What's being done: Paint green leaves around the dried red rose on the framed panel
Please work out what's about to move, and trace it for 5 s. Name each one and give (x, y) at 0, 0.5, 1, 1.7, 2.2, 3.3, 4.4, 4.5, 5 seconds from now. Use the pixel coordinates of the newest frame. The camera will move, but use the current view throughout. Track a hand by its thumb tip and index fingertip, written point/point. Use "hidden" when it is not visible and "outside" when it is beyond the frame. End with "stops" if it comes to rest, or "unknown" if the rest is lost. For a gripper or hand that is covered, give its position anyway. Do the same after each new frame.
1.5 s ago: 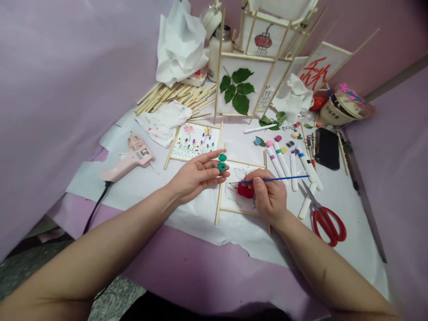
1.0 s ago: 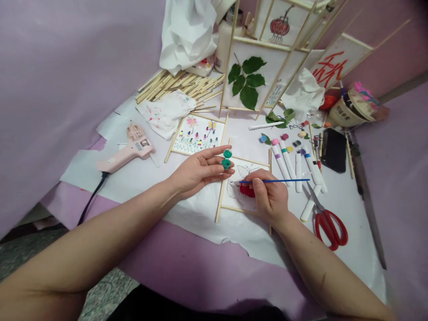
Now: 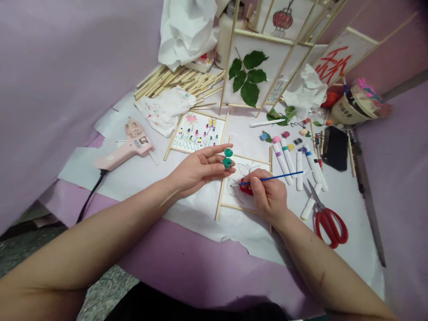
small green paint pot with flip lid: (227, 160) (228, 160) (228, 161) (228, 161) (229, 161) (227, 158) (252, 199) (251, 196) (227, 161)
thin blue paintbrush: (268, 178) (268, 178) (269, 178) (269, 179) (268, 179) (302, 180) (262, 238) (254, 237) (229, 190)
left hand: (229, 166)/(232, 146) (228, 166)/(232, 147) (228, 166)/(232, 147) (228, 167)/(232, 147) (229, 168)/(232, 147) (229, 166)/(231, 144) (255, 211)/(257, 179) (256, 208)/(257, 176) (232, 168)/(231, 145)
right hand: (252, 177)/(244, 187) (253, 177)/(244, 186) (253, 177)/(245, 186) (251, 178)/(243, 184) (251, 178)/(243, 187) (285, 173)/(277, 163) (252, 224)/(246, 219) (248, 224)/(242, 213) (305, 138)/(297, 139)

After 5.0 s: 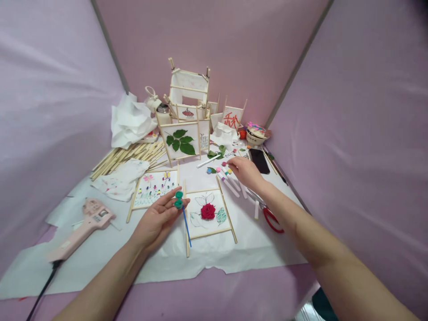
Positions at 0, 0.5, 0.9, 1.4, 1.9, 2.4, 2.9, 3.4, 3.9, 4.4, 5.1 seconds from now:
thin blue paintbrush: (186, 223) (178, 218) (180, 221) stops
slim white marker pen: (209, 160) (207, 167) (233, 192) (221, 214) (220, 214) stops
right hand: (230, 166)/(226, 167) (213, 158)/(215, 162) (218, 196)/(220, 198) (207, 215)/(206, 219) (207, 215)/(205, 220) (207, 214)/(204, 218) (207, 214)/(205, 218) (206, 214)/(205, 219) (206, 214)/(205, 219) (204, 214)/(203, 218) (203, 214)/(201, 217)

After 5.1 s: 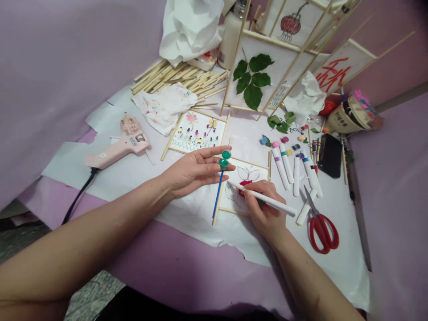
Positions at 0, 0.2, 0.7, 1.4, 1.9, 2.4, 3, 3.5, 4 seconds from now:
slim white marker pen: (263, 198) (264, 198) (265, 197) (266, 198) (267, 199) (270, 200) (274, 202) (272, 201) (278, 204)
right hand: (247, 190)/(244, 193) (247, 191)/(245, 195) (249, 191)/(246, 196) (249, 192)/(247, 197) (250, 192)/(248, 198) (251, 194)/(250, 200) (256, 195)/(254, 202) (254, 195)/(252, 203) (259, 196)/(257, 204)

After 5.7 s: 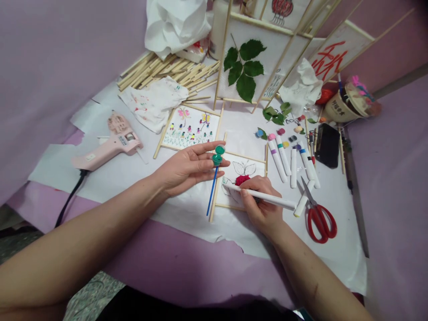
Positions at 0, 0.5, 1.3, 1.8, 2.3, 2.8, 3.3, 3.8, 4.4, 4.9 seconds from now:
slim white marker pen: (260, 195) (260, 196) (268, 199) (262, 198) (261, 198) (264, 197) (264, 200) (263, 200) (273, 199) (272, 204)
right hand: (243, 190)/(240, 194) (243, 190)/(240, 194) (249, 191)/(246, 199) (243, 192)/(242, 198) (243, 191)/(242, 198) (245, 191)/(245, 200) (246, 193)/(246, 201) (245, 193)/(245, 201) (253, 191)/(251, 198) (252, 195)/(252, 204)

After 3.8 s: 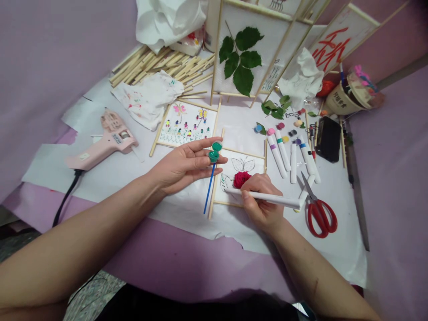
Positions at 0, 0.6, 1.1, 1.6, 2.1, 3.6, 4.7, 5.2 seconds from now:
slim white marker pen: (261, 196) (271, 195) (271, 200) (266, 197) (267, 197) (264, 194) (264, 196) (301, 192)
right hand: (244, 190)/(243, 198) (251, 188)/(249, 195) (250, 191)/(250, 200) (248, 190)/(247, 199) (248, 190)/(248, 198) (247, 186)/(245, 193) (244, 188)/(242, 193) (275, 179)/(271, 183)

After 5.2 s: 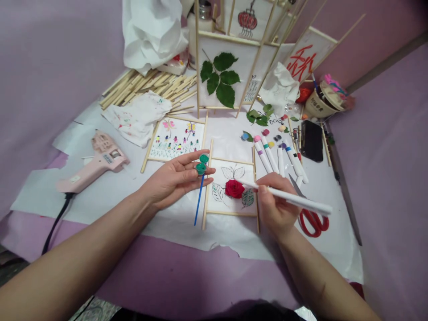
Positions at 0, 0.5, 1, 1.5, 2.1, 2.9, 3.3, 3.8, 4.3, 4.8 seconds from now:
slim white marker pen: (284, 196) (264, 166) (257, 168) (256, 168) (260, 168) (262, 169) (263, 169) (262, 168) (259, 168) (259, 168)
right hand: (261, 186)/(257, 190) (247, 164)/(245, 168) (243, 166)/(239, 169) (242, 166)/(239, 170) (244, 166)/(242, 171) (248, 168)/(246, 175) (249, 169)/(248, 175) (247, 165)/(243, 170) stops

